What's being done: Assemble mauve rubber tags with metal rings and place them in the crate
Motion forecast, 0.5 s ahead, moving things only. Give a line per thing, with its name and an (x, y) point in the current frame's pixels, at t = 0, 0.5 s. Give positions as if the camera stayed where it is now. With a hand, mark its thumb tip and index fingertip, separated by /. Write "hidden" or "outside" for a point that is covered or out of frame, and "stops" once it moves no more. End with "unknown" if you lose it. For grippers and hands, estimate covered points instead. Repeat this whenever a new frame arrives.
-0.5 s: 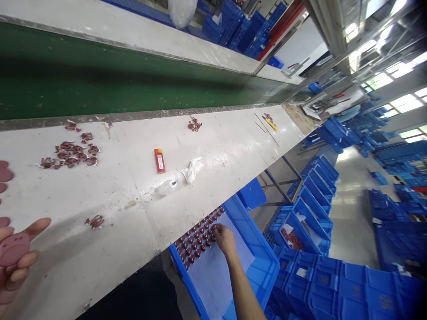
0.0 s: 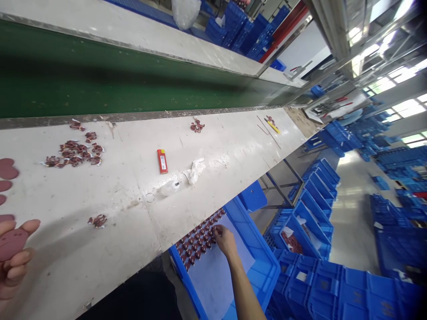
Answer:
right hand: (212, 227)/(214, 224) (206, 205)/(188, 216)

